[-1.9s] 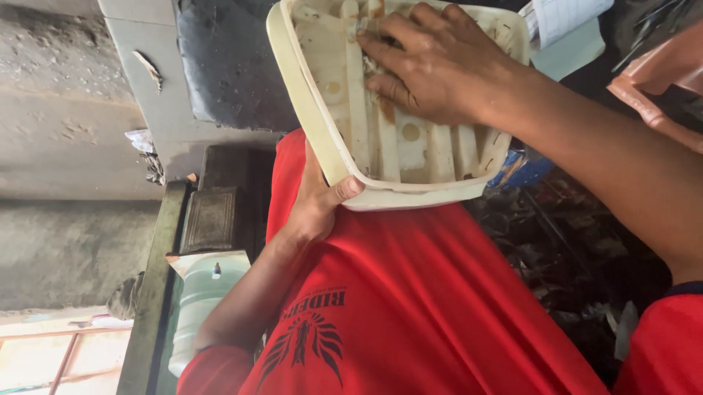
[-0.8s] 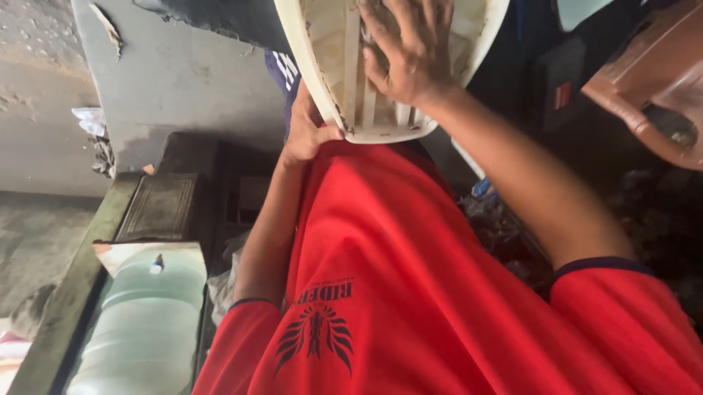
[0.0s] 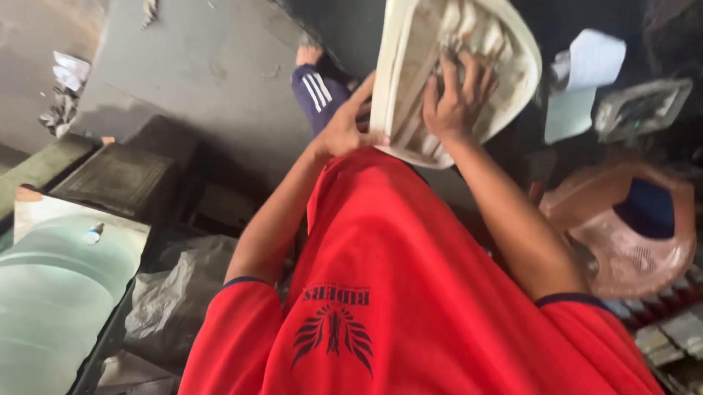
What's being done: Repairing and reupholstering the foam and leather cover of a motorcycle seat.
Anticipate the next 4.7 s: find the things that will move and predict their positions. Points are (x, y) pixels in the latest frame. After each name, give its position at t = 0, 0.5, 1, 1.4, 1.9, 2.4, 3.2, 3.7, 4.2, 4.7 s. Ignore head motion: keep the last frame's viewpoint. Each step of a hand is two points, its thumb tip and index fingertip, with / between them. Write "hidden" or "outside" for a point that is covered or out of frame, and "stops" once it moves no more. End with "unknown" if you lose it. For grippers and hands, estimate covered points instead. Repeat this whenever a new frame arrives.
cream foam motorcycle seat with plastic base: (450, 77) (460, 64) (442, 65) (433, 64) (428, 71) (409, 73) (398, 71) (394, 70) (403, 71) (416, 62)
left hand: (389, 127)/(382, 54) (402, 108)/(384, 41) (469, 89)/(474, 33) (450, 92)/(453, 41) (447, 85)/(449, 20) (417, 64)/(423, 41) (417, 36)/(420, 18) (416, 58)/(395, 37) (420, 59)/(425, 43) (435, 48)/(435, 34)
right hand: (437, 64)/(449, 39) (430, 63)/(471, 27) (412, 77)/(438, 45) (388, 69)/(422, 34) (395, 94)/(423, 51) (397, 92)/(437, 73) (403, 78)/(445, 53) (411, 66)/(434, 62) (417, 67)/(444, 53) (415, 78)/(437, 58)

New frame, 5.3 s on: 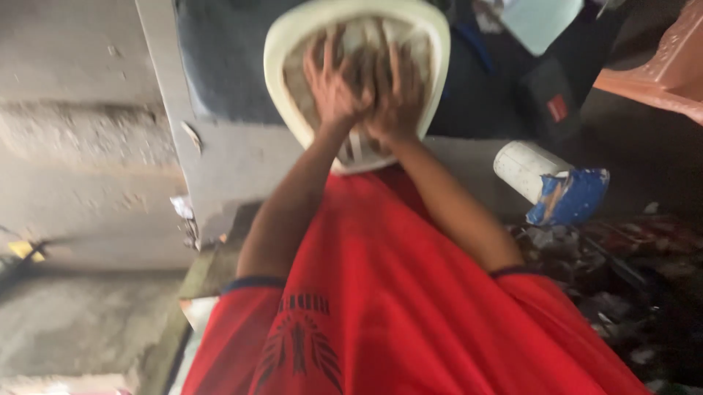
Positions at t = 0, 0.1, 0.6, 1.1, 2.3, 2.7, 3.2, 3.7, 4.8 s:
cream foam motorcycle seat with plastic base: (357, 79) (359, 91) (361, 81) (360, 71) (377, 108) (379, 154) (350, 61) (346, 28) (348, 14)
left hand: (364, 81)/(360, 61) (370, 79)/(362, 55) (369, 84)/(369, 50) (374, 90)/(370, 57) (393, 64)/(376, 26) (374, 126)/(343, 65) outside/(303, 5) outside outside
right hand: (361, 87)/(378, 53) (367, 87)/(382, 56) (366, 81)/(383, 49) (363, 93)/(380, 61) (370, 159)/(384, 135) (396, 135)/(389, 107) outside (323, 76)/(338, 19) (460, 125)/(462, 122)

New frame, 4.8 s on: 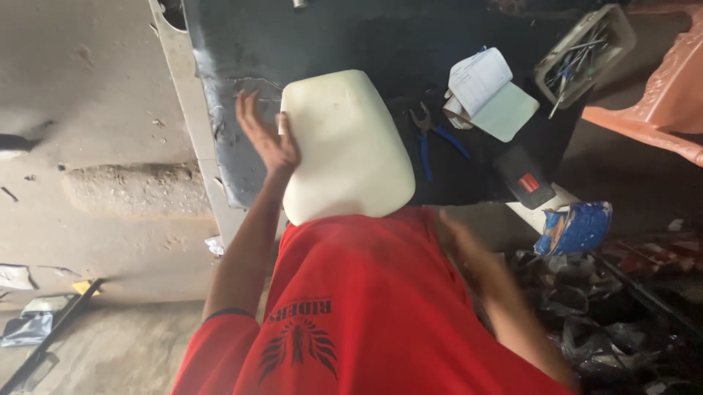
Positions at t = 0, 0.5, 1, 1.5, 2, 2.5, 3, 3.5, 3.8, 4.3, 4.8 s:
brown and beige quilted leather seat cover: hidden hidden hidden (507, 222) (368, 200) (354, 186) (332, 170) (379, 212) (380, 207) (391, 171) (420, 171)
left hand: (281, 118)/(251, 100) (288, 245)/(272, 243) (295, 246)/(280, 242) (395, 270)/(397, 209) (291, 184)/(325, 171) (290, 191)/(316, 181) (209, 168)/(227, 164) (360, 221)/(299, 190) (313, 172)/(295, 146) (193, 124)/(183, 116) (385, 157)/(402, 125)

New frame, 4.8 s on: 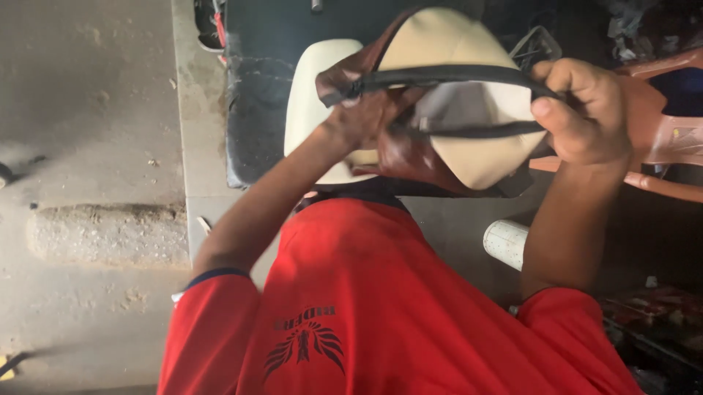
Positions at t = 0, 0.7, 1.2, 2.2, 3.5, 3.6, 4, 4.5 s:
cream foam motorcycle seat with plastic base: (316, 110) (316, 110) (316, 110) (316, 110) (316, 110) (316, 110) (316, 110) (310, 185)
brown and beige quilted leather seat cover: (439, 101) (420, 125) (508, 55) (338, 87) (311, 118) stops
left hand: (400, 118)/(416, 85) (352, 108)/(331, 125) outside (247, 94)/(268, 83) (242, 165)/(242, 161) (243, 161)/(230, 153) (263, 25)/(275, 23) (279, 72)/(295, 51)
right hand: (541, 106)/(561, 118) (517, 88)/(517, 92) outside (403, 56)/(379, 51) (380, 143)/(374, 144) (378, 141)/(371, 142) (382, 147)/(375, 146) (390, 152)/(361, 142)

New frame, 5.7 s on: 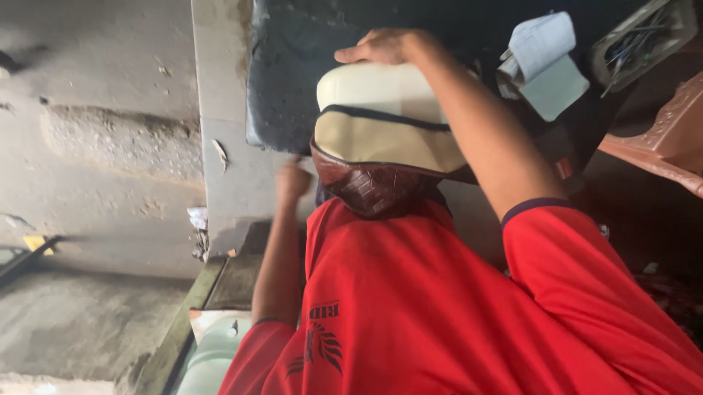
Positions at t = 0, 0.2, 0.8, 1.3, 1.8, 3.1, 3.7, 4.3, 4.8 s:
cream foam motorcycle seat with plastic base: (384, 93) (385, 100) (389, 122) (417, 99) (418, 106) (412, 104) (402, 105) stops
brown and beige quilted leather seat cover: (384, 159) (386, 162) (387, 191) (385, 151) (378, 146) (372, 150) (379, 139) (379, 155) (368, 207)
left hand: (315, 169)/(315, 165) (310, 113)/(303, 107) (344, 171)/(335, 161) (338, 87)/(334, 86) (335, 68)/(333, 78) (375, 100)/(372, 70) (370, 83)/(373, 79) (340, 84)/(341, 77) (300, 179)/(312, 177)
right hand: (342, 60)/(360, 68) (352, 44)/(363, 68) (367, 28)/(382, 47) (371, 60)/(377, 62) (374, 68)/(381, 69) (402, 139)/(411, 134) (398, 114)/(416, 118) (401, 122)/(418, 128) (415, 190)/(412, 193)

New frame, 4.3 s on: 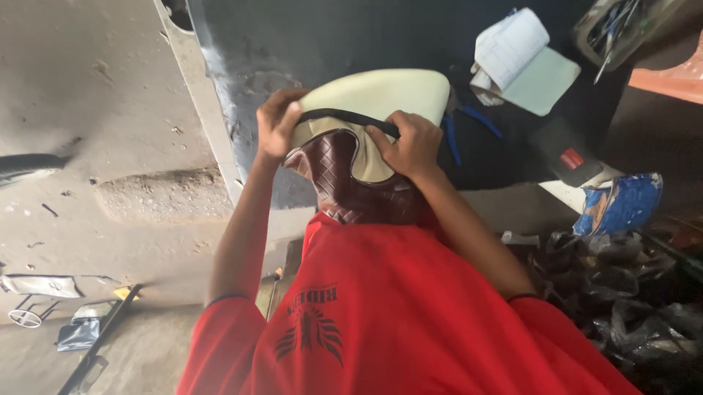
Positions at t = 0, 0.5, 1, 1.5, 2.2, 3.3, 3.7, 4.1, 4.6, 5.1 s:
brown and beige quilted leather seat cover: (357, 165) (367, 214) (386, 255) (356, 151) (346, 98) (341, 53) (342, 77) (357, 84) (331, 101) (345, 90)
left hand: (299, 106)/(304, 96) (297, 200)/(311, 194) (269, 258)/(286, 245) (224, 150)/(242, 126) (246, 131)/(276, 124) (260, 91)/(281, 83) (280, 105)/(303, 101) (282, 87)/(285, 81) (288, 150)/(308, 134) (317, 151)/(326, 152)
right hand: (369, 127)/(391, 128) (408, 189)/(409, 191) (502, 226)/(465, 208) (489, 70)/(466, 66) (448, 89)/(430, 85) (424, 82)/(417, 58) (433, 83)/(417, 59) (450, 65)/(420, 44) (425, 118)/(402, 103) (410, 135)/(391, 157)

